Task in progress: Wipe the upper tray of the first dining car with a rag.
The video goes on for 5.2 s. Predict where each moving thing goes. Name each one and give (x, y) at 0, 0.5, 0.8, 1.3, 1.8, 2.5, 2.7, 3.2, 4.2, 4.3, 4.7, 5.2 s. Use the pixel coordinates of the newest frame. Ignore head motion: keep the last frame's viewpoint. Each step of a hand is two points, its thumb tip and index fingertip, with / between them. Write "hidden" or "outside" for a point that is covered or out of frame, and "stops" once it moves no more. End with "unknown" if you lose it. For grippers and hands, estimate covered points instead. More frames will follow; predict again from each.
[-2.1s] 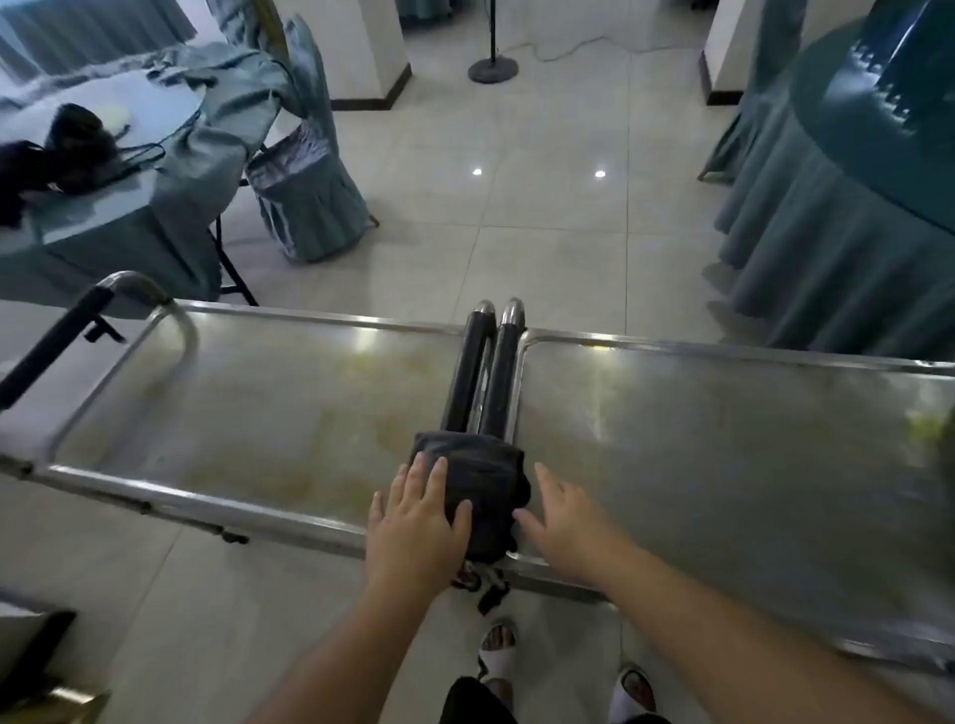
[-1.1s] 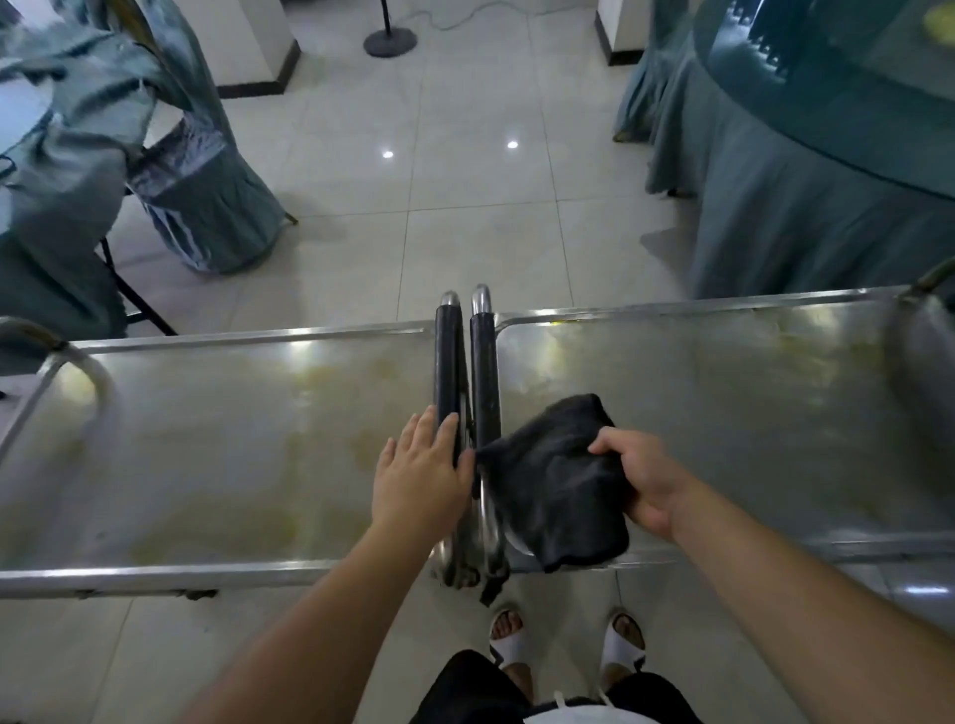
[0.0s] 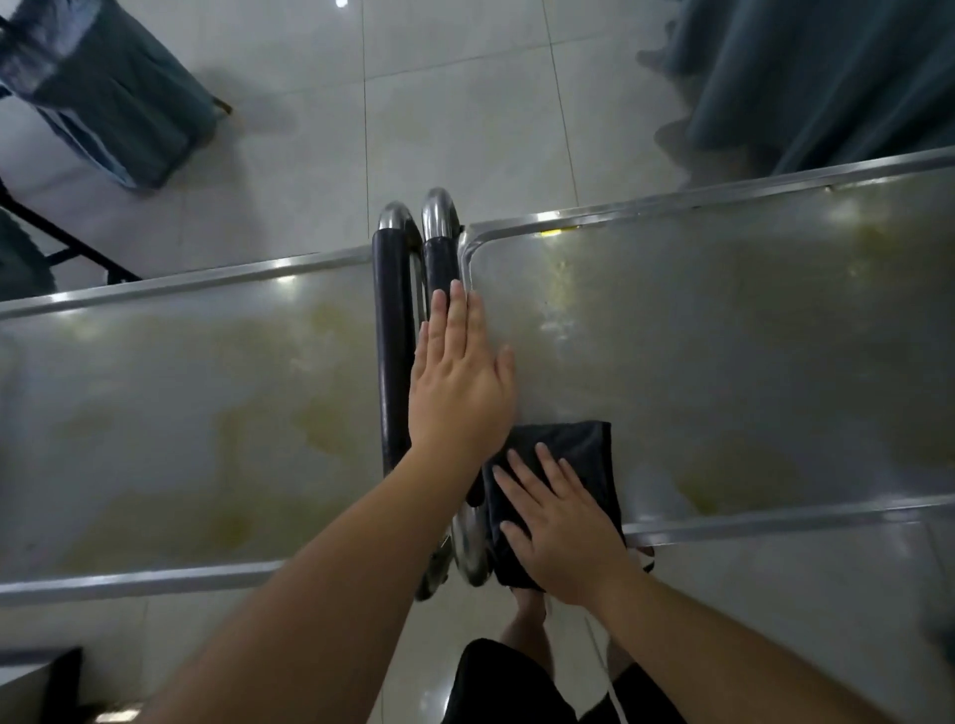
dark grey folded rag: (552, 496) (523, 308) (518, 264) (581, 427) (653, 450) (589, 263) (620, 325) (725, 484) (734, 319) (753, 371) (804, 437) (790, 237)
left hand: (500, 341)/(460, 286) (494, 345)/(461, 295) (495, 345)/(461, 296) (494, 343)/(456, 293) (496, 342)/(458, 292) (495, 341)/(459, 291) (496, 340)/(457, 290) (499, 344)/(456, 293) (495, 349)/(460, 296) (494, 350)/(461, 296) (494, 356)/(460, 297) (496, 362)/(462, 299)
right hand: (507, 518)/(503, 465) (477, 332)/(481, 286) (475, 279)/(481, 239) (535, 450)/(534, 396) (606, 469)/(603, 413) (547, 279)/(550, 237) (579, 346)/(580, 298) (678, 507)/(674, 446) (683, 340)/(679, 292) (703, 391)/(697, 342) (752, 459)/(738, 405) (737, 253)/(733, 210)

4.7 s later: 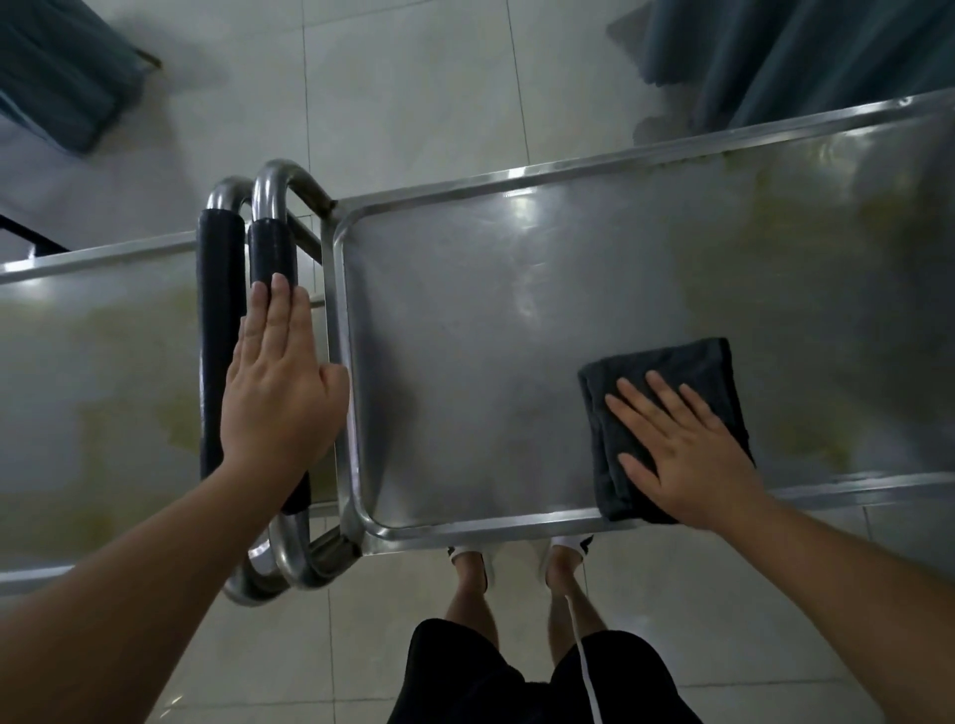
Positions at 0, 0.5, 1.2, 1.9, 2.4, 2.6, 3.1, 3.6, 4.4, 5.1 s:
dark grey folded rag: (667, 431) (671, 214) (709, 435) (416, 464) (391, 315) (390, 257) (584, 209) (472, 246) (653, 238) (600, 334)
right hand: (625, 452)/(618, 394) (623, 229)/(626, 180) (660, 453)/(664, 394) (367, 501)/(362, 440) (340, 339)/(349, 282) (339, 269)/(349, 226) (531, 206)/(567, 160) (420, 255)/(448, 210) (591, 231)/(630, 196) (557, 349)/(567, 300)

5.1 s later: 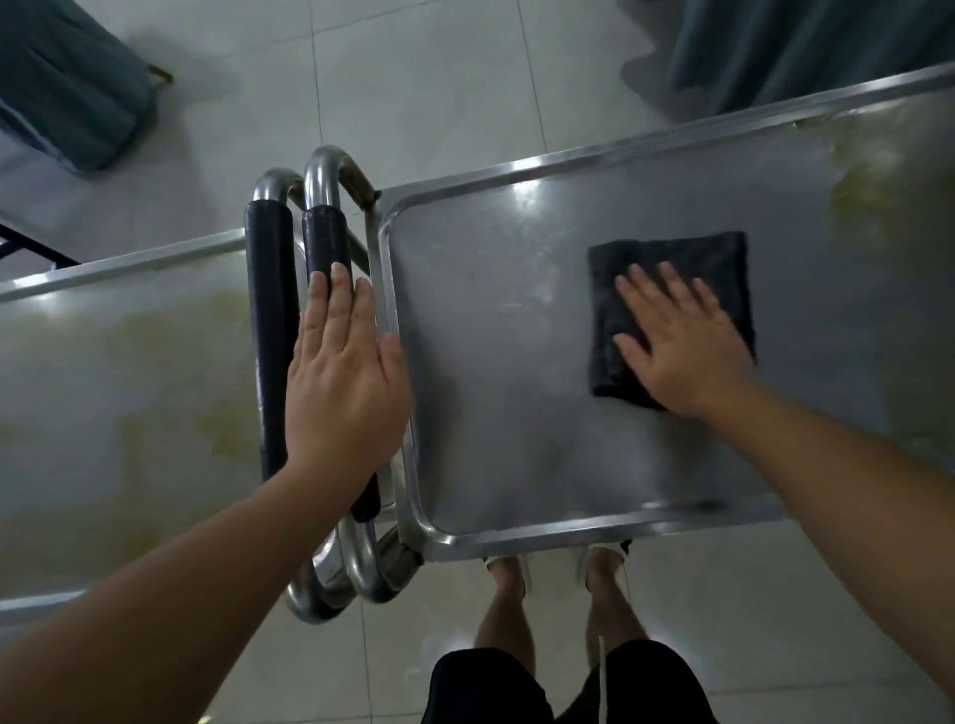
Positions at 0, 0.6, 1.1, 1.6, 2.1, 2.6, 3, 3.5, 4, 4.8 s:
dark grey folded rag: (671, 318) (452, 448) (811, 354) (482, 471) (671, 449) (689, 445) (703, 441) (948, 402) outside outside
left hand: (386, 326)/(351, 273) (385, 325)/(350, 272) (389, 326)/(353, 273) (388, 326)/(349, 273) (394, 336)/(365, 269) (410, 348)/(402, 281) (508, 372)/(489, 312) (718, 357)/(682, 305) (714, 333)/(678, 282) (684, 344)/(644, 294)
right hand: (625, 336)/(630, 283) (399, 471)/(403, 411) (750, 353)/(775, 306) (432, 494)/(441, 431) (623, 472)/(624, 409) (636, 466)/(641, 404) (647, 463)/(654, 400) (884, 430)/(877, 366) outside (930, 308)/(905, 248)

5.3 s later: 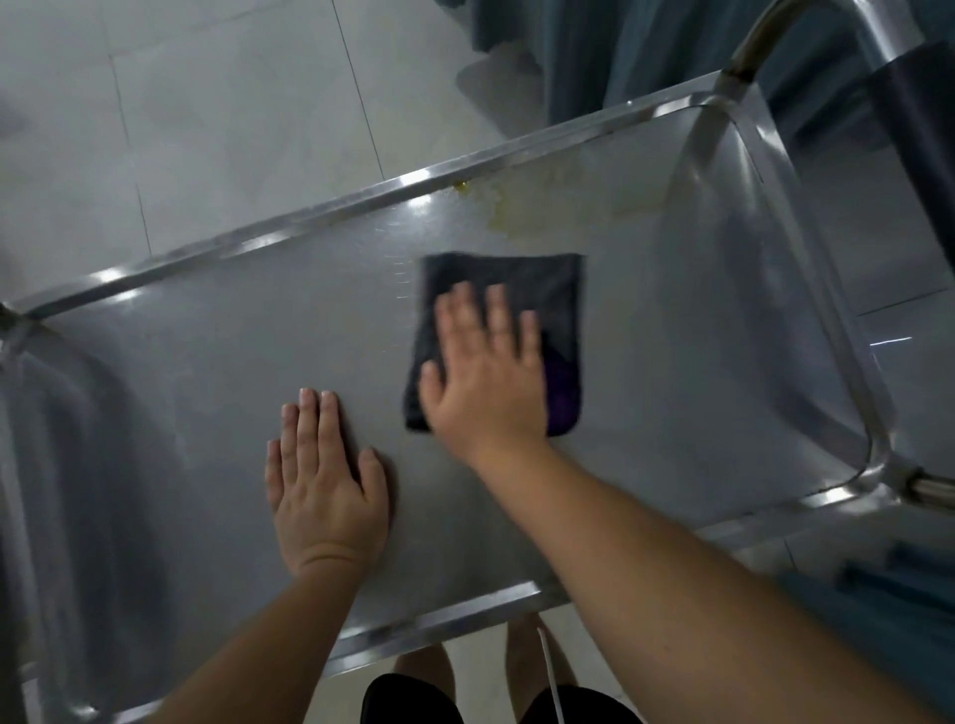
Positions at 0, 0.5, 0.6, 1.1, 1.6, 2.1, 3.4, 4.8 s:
dark grey folded rag: (495, 343) (704, 216) (664, 237) (481, 221) (390, 256) (508, 198) (819, 424) (688, 426)
left hand: (361, 450)/(317, 398) (364, 451)/(320, 398) (362, 452)/(318, 399) (365, 454)/(320, 400) (365, 450)/(319, 398) (360, 452)/(317, 400) (364, 448)/(317, 396) (383, 437)/(319, 399)
right hand: (434, 366)/(453, 299) (634, 212)/(672, 164) (596, 212)/(649, 178) (440, 270)/(427, 207) (338, 295)/(333, 234) (468, 237)/(451, 179) (751, 434)/(784, 369) (641, 461)/(641, 388)

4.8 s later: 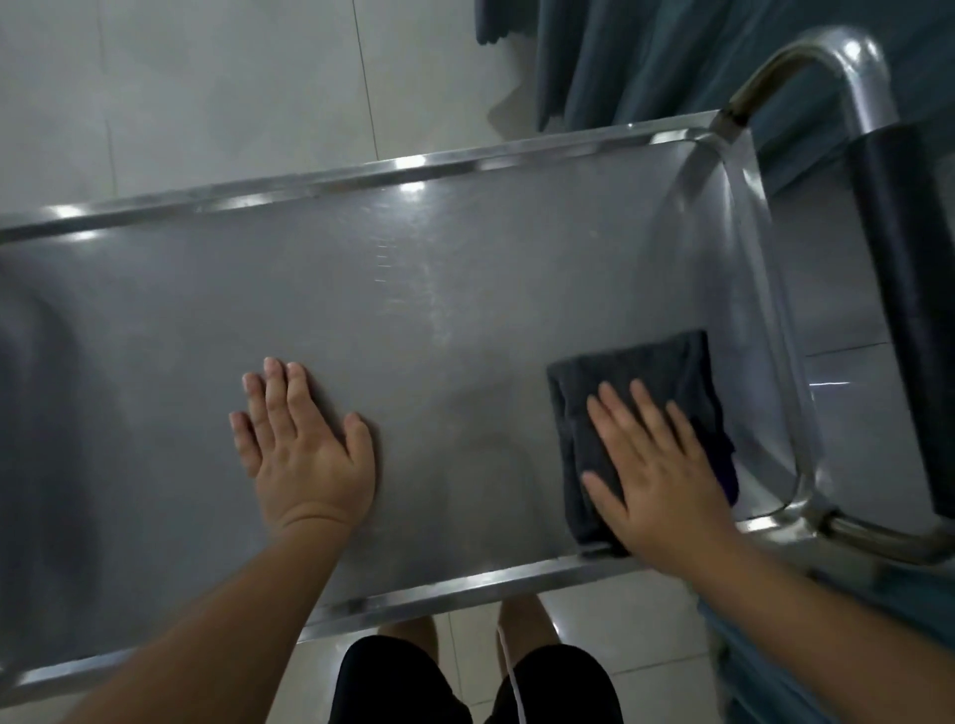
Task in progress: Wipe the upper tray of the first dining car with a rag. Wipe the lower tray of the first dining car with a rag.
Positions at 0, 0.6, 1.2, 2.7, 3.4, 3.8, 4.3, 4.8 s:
dark grey folded rag: (640, 442) (538, 188) (557, 496) (400, 351) (393, 487) (413, 551) (399, 631) outside
left hand: (343, 417)/(282, 371) (343, 412)/(281, 366) (343, 418)/(282, 372) (286, 437)/(274, 375) (277, 438)/(269, 377) (281, 451)/(268, 391) (258, 643)/(263, 574) outside
right hand: (592, 470)/(602, 400) (482, 205)/(498, 139) (507, 543)/(508, 466) (344, 384)/(357, 315) (320, 578)/(355, 449) (409, 626)/(367, 544) (391, 683)/(373, 642) outside

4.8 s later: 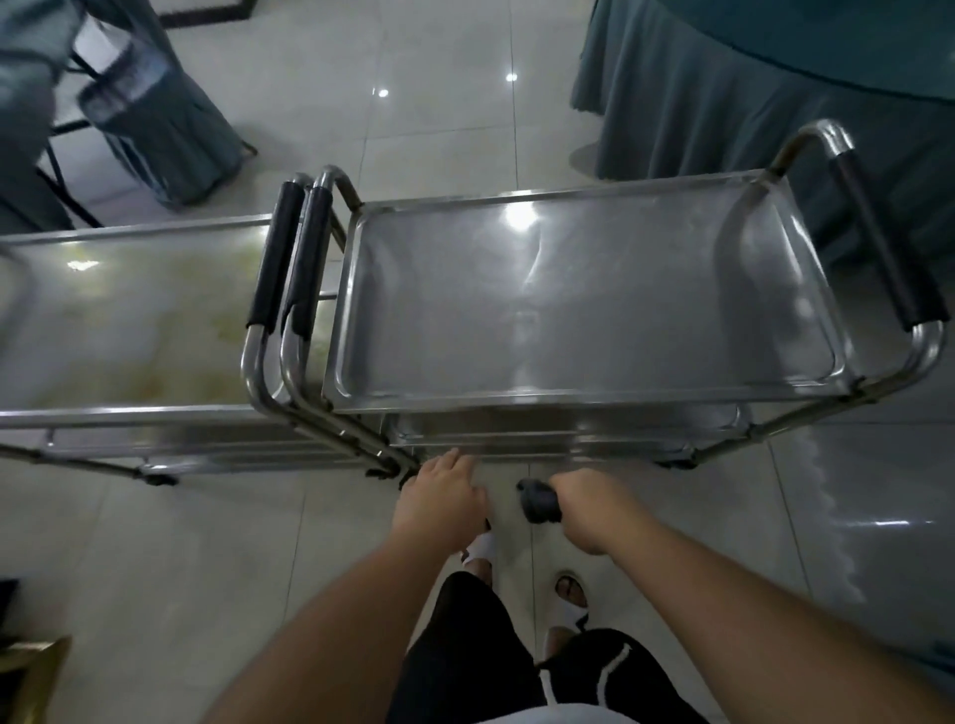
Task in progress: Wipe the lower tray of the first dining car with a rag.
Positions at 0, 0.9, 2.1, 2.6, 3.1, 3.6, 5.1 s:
dark grey folded rag: (540, 502) (425, 518) (408, 428) (455, 428) (463, 403) (503, 383) (415, 374)
left hand: (480, 482)/(471, 451) (361, 520)/(359, 495) (368, 422)/(365, 423) stops
right hand: (574, 515)/(561, 503) (445, 535)/(437, 526) (390, 464)/(386, 427) (433, 432)/(438, 403) (433, 396)/(456, 373) (478, 374)/(495, 352) (388, 375)/(391, 352)

